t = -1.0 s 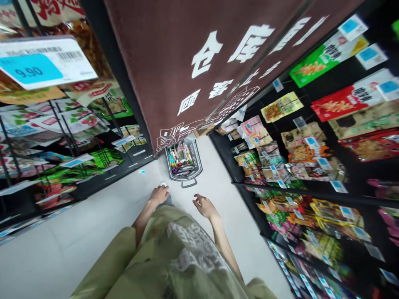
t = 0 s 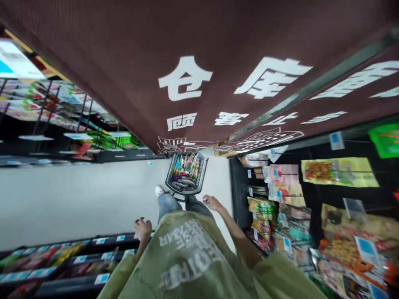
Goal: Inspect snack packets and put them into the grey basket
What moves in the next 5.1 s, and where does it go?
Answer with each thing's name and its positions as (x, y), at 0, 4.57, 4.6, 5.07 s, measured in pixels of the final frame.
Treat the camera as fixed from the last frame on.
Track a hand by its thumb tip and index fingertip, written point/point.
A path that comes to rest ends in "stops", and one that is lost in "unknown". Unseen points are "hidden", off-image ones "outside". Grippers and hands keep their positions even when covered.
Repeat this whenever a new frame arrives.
white hawthorn snack packet: hidden (76, 277) (77, 275) (95, 254)
left hand: (146, 221)/(145, 218) outside/(73, 286) outside/(72, 285) (72, 295)/(87, 277)
right hand: (203, 202)/(202, 202) (83, 291)/(91, 265) (85, 291)/(93, 264) (105, 273)/(115, 244)

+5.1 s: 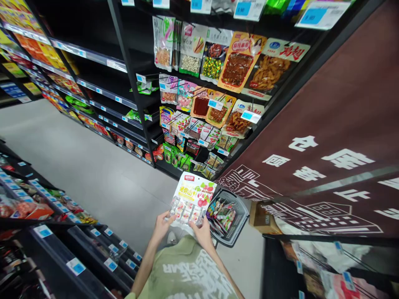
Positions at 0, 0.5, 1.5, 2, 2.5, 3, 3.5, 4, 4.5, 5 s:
right hand: (190, 222)/(197, 209) (191, 226)/(196, 211) (194, 227)/(199, 228) (196, 228)/(200, 228) (198, 230)/(200, 229) (197, 230)/(200, 232) (198, 231)/(200, 232) (198, 230)/(201, 231) (197, 231)/(201, 231) (196, 229)/(199, 227)

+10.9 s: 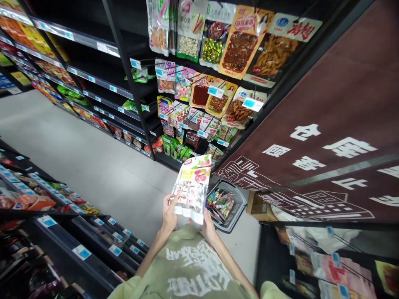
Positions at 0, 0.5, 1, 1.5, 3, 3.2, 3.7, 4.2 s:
white hawthorn snack packet: (193, 188) (197, 185) (204, 184) (199, 185) stops
left hand: (176, 206)/(179, 195) (174, 209)/(184, 202) (179, 208)/(184, 198) (186, 207)/(185, 200) (179, 202)/(180, 204) (179, 202)/(179, 205) (180, 202)/(181, 203) (183, 205)/(181, 203)
right hand: (204, 209)/(190, 205) (202, 216)/(200, 207) (207, 207)/(207, 199) (202, 210)/(203, 203) (199, 208)/(201, 206) (199, 208)/(201, 207) (200, 209)/(202, 209) (200, 209)/(203, 210)

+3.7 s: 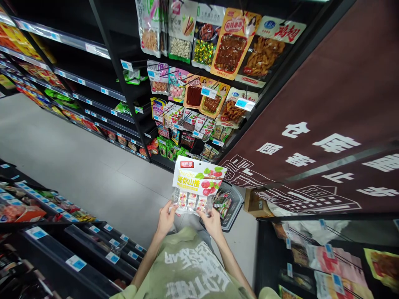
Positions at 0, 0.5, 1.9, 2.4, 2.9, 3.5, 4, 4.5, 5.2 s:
white hawthorn snack packet: (196, 185) (197, 186) (215, 213) (195, 206) (192, 209) stops
left hand: (177, 205)/(178, 205) (180, 207)/(179, 206) (198, 225)/(200, 219) (182, 205)/(186, 199) (177, 203)/(180, 208) stops

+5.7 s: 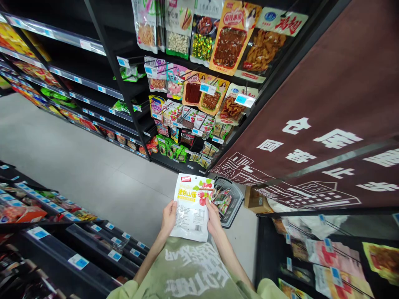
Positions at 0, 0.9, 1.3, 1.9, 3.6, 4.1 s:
white hawthorn snack packet: (192, 208) (182, 212) (190, 204) (174, 211) (161, 160) (167, 135)
right hand: (206, 198)/(202, 199) (200, 201)/(196, 199) (209, 196)/(208, 191) (178, 208)/(177, 212) (166, 151)/(160, 151) (170, 130)/(170, 130)

